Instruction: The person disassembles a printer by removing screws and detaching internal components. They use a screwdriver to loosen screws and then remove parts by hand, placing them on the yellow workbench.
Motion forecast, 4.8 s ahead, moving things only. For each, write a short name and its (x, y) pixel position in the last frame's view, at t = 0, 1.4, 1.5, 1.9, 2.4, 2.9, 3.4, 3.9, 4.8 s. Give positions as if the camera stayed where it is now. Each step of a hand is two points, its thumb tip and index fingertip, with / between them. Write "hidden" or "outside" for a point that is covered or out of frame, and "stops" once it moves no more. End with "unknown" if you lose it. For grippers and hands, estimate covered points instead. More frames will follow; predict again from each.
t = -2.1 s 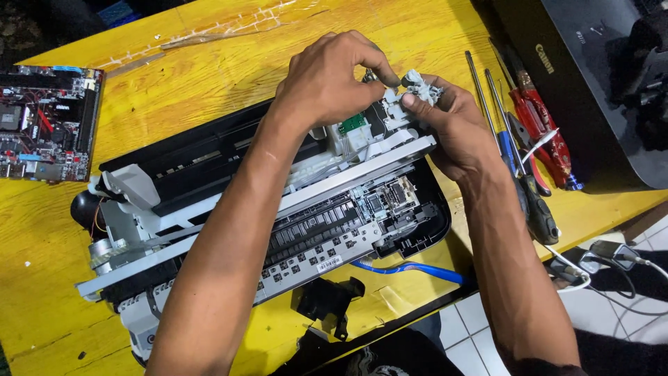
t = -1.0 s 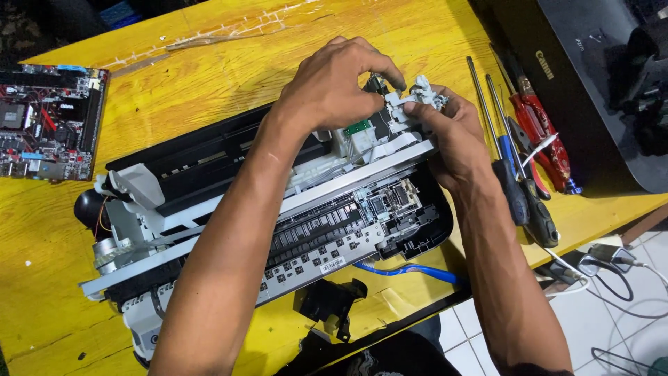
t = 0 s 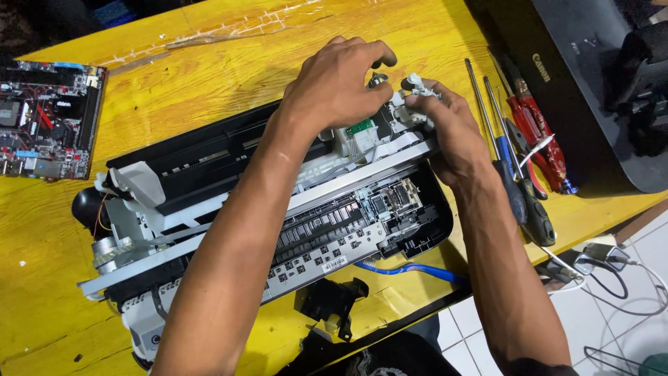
crumpled ink-stained tissue: (417, 90) (420, 85) (419, 85) (420, 85) (421, 91) (426, 87) (420, 179) (448, 176) (431, 179)
left hand: (390, 84)/(391, 59) (398, 91)/(380, 53) (397, 89)/(379, 53) (393, 90)/(375, 56) (400, 86)/(378, 52) (399, 88)/(378, 52) (404, 84)/(379, 53) (403, 87)/(380, 56) (405, 86)/(379, 61)
right hand: (403, 108)/(416, 82) (425, 86)/(413, 90) (425, 87)/(413, 91) (423, 89)/(413, 95) (402, 112)/(410, 82) (415, 100)/(421, 78) (427, 188)/(428, 178) (459, 180)/(451, 169) (407, 203)/(414, 192)

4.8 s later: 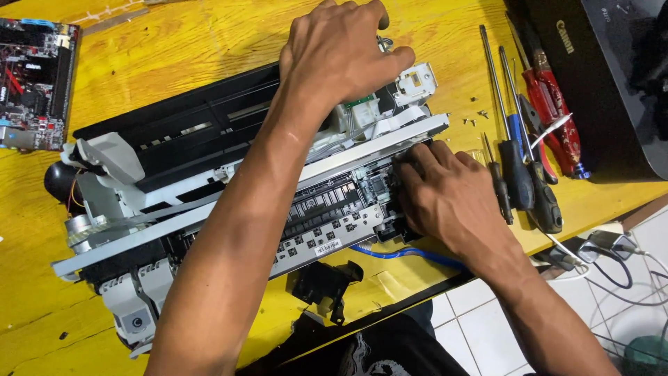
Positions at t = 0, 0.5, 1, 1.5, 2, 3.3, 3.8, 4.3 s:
crumpled ink-stained tissue: (432, 158) (421, 160) hidden hidden hidden hidden (481, 131) (398, 162)
left hand: (408, 52)/(380, 23) (409, 51)/(378, 21) (408, 51)/(378, 16) (409, 50)/(375, 29) (407, 52)/(372, 31) (406, 52)/(372, 29) (407, 49)/(374, 27) (409, 55)/(373, 34)
right hand: (405, 183)/(413, 171) (446, 165)/(422, 158) (391, 175)/(403, 157) (386, 185)/(407, 167) (429, 166)/(408, 160) (416, 169)/(409, 165) (457, 150)/(472, 143) (401, 168)/(401, 157)

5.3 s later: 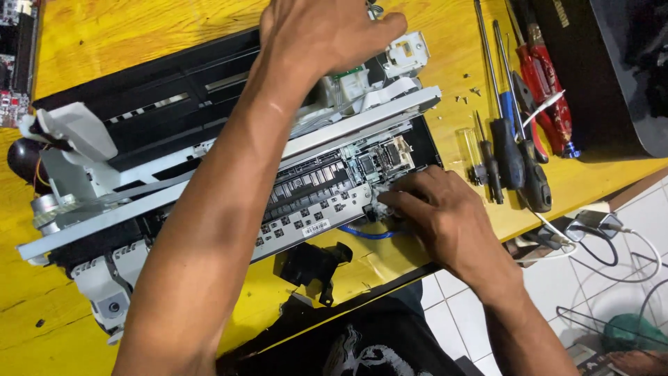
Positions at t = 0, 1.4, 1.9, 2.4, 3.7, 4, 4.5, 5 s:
crumpled ink-stained tissue: (384, 201) (512, 160) (506, 169) (475, 179) (468, 173) (465, 176) (462, 177) (458, 176)
right hand: (392, 214)/(387, 196) (516, 166)/(514, 156) (505, 173)/(511, 160) (484, 184)/(485, 167) (480, 175)/(475, 163) (479, 175)/(468, 162) (477, 176)/(464, 163) (475, 179)/(463, 162)

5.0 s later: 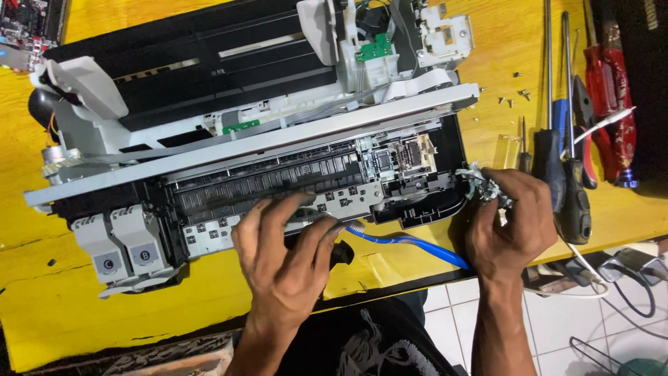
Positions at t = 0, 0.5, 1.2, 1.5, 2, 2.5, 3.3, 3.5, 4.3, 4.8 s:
crumpled ink-stained tissue: (483, 186) (480, 187) (456, 201) (379, 234) (398, 259) (391, 284) (396, 284) (383, 288) (328, 304) (278, 320)
grey ink cartridge carriage: (120, 247) (120, 247) (120, 247) (120, 247) (120, 247) (133, 250) (318, 207) (370, 189) (397, 189) (330, 229)
left hand: (341, 219)/(327, 217) (331, 209)/(320, 216) (279, 263)/(273, 258) (247, 245)/(252, 247) (211, 298)/(196, 293) (158, 288)/(107, 276) (337, 266)/(320, 234) (390, 260)/(382, 221) (398, 268)/(402, 222) (75, 329)/(79, 310)
right hand: (502, 192)/(491, 171) (500, 193)/(487, 171) (477, 213)/(464, 195) (393, 235)/(383, 218) (402, 260)/(404, 245) (395, 277)/(392, 273) (385, 273)/(390, 270) unknown

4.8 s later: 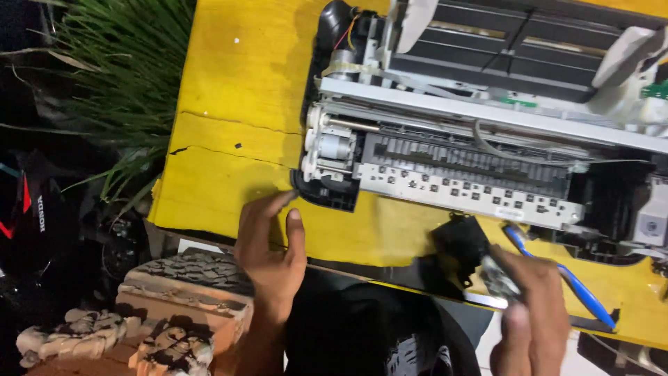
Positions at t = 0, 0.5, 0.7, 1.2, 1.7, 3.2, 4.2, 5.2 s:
crumpled ink-stained tissue: (499, 280) (310, 194) (301, 210) (306, 198) (336, 250) (345, 247) (369, 257) (367, 260)
left hand: (293, 209)/(293, 196) (264, 201)/(263, 187) (263, 202)/(260, 188) (270, 203)/(268, 188) (308, 175)/(301, 157) (303, 138)/(302, 142) (303, 138)/(297, 123) (297, 149)/(292, 114)
right hand: (509, 303)/(497, 254) (303, 216)/(313, 206) (314, 219)/(305, 209) (311, 217)/(315, 204) (340, 262)/(340, 246) (350, 258)/(349, 243) (380, 261)/(371, 245) (361, 276)/(376, 252)

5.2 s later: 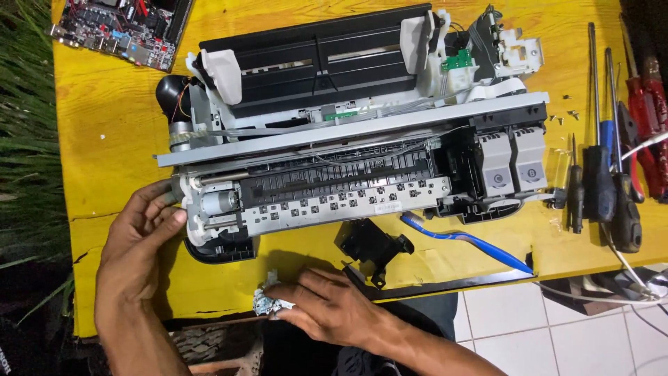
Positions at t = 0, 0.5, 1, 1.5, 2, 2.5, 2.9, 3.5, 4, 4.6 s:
crumpled ink-stained tissue: (269, 300) (270, 297) (271, 296) (273, 298) (437, 147) hidden hidden hidden (428, 147) (427, 154)
left hand: (182, 217)/(171, 184) (172, 207)/(162, 177) (180, 211)/(161, 178) (183, 215)/(164, 179) (182, 205)/(163, 176) (184, 214)/(166, 178) (182, 207)/(168, 180) (188, 217)/(166, 180) (186, 213)/(169, 178) (182, 207)/(167, 178)
right hand: (272, 316)/(272, 289) (273, 314)/(271, 290) (274, 313)/(270, 288) (287, 314)/(280, 292) (439, 160)/(436, 162) (424, 174)/(436, 143) (421, 168)/(434, 140) (425, 163)/(430, 159) (436, 161)/(427, 167) (428, 177)/(439, 144)

